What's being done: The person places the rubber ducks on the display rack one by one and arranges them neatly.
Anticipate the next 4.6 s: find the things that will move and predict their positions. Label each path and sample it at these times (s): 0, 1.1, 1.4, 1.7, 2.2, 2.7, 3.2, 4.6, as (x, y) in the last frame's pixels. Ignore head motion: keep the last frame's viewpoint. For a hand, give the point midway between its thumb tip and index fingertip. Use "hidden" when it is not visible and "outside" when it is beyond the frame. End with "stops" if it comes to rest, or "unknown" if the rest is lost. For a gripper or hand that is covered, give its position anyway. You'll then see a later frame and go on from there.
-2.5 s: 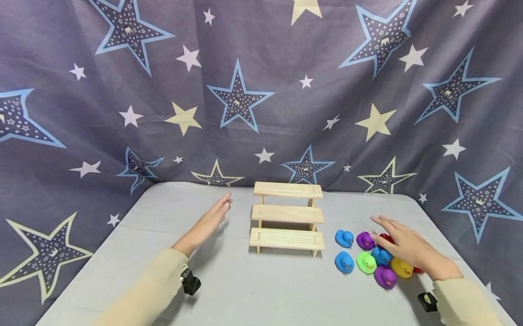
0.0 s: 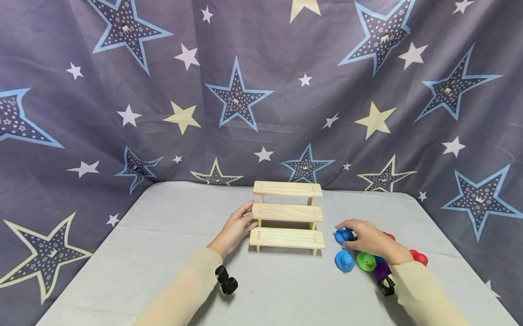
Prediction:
blue rubber duck: (344, 236) (345, 235) (346, 230) (345, 225) (340, 214) (323, 205) (298, 195) (267, 181)
right hand: (334, 234) (334, 234) (335, 229) (334, 224) (329, 214) (313, 205) (288, 196) (258, 181)

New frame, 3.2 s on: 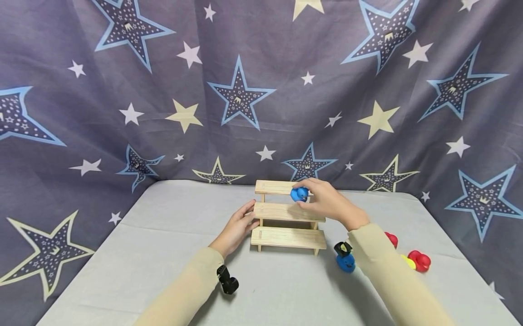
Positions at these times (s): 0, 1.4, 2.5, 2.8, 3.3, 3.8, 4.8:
blue rubber duck: (300, 195) (269, 180) (268, 183) stops
right hand: (290, 195) (260, 180) (260, 181) (263, 182) (274, 181) (289, 182) (327, 196)

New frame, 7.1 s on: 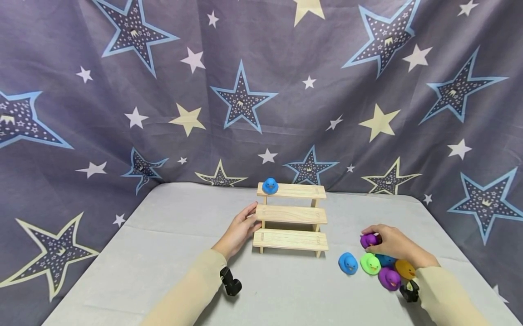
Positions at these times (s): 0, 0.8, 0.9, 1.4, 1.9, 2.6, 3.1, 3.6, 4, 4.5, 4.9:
purple rubber duck: (369, 241) (370, 236) (369, 234) (367, 229) (362, 222) (344, 208) (324, 199) (305, 190) (298, 185) stops
right hand: (357, 242) (358, 237) (358, 236) (356, 229) (350, 223) (333, 208) (314, 199) (296, 192) (289, 186) stops

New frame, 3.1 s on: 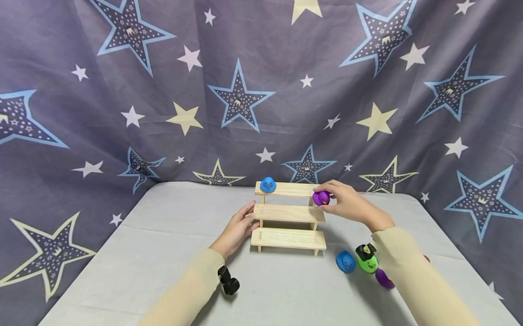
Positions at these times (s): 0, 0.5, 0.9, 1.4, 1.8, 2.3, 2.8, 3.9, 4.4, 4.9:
purple rubber duck: (321, 197) (302, 189) (295, 184) (294, 184) stops
right hand: (312, 198) (294, 191) (287, 185) (285, 184) (283, 185) (283, 186) (283, 185) (302, 190) (312, 197) (322, 211)

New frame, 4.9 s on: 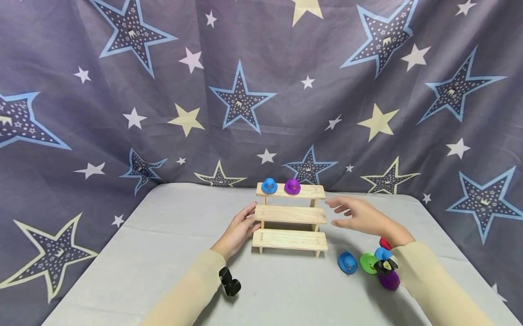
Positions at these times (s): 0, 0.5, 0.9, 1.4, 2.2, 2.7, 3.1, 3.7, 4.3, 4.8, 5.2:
blue rubber duck: (347, 264) (347, 264) (347, 264) (347, 264) (347, 263) (347, 263) (348, 261) (349, 248) (345, 230) (336, 215) (327, 203)
right hand: (323, 212) (331, 228) (333, 241) (336, 257) (334, 264) (334, 264) (335, 263) (336, 249) (334, 230) (325, 216) (318, 204)

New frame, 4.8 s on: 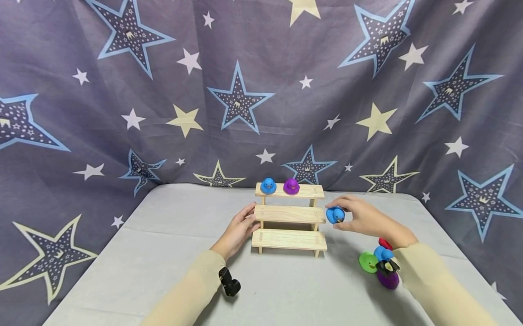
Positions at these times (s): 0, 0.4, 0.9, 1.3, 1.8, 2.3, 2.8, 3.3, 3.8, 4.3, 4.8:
blue rubber duck: (335, 215) (326, 202) (317, 192) (314, 188) stops
right hand: (324, 216) (316, 203) (307, 192) (304, 189) (303, 187) (304, 187) (305, 187) (313, 188) (326, 196) (341, 203) (353, 214)

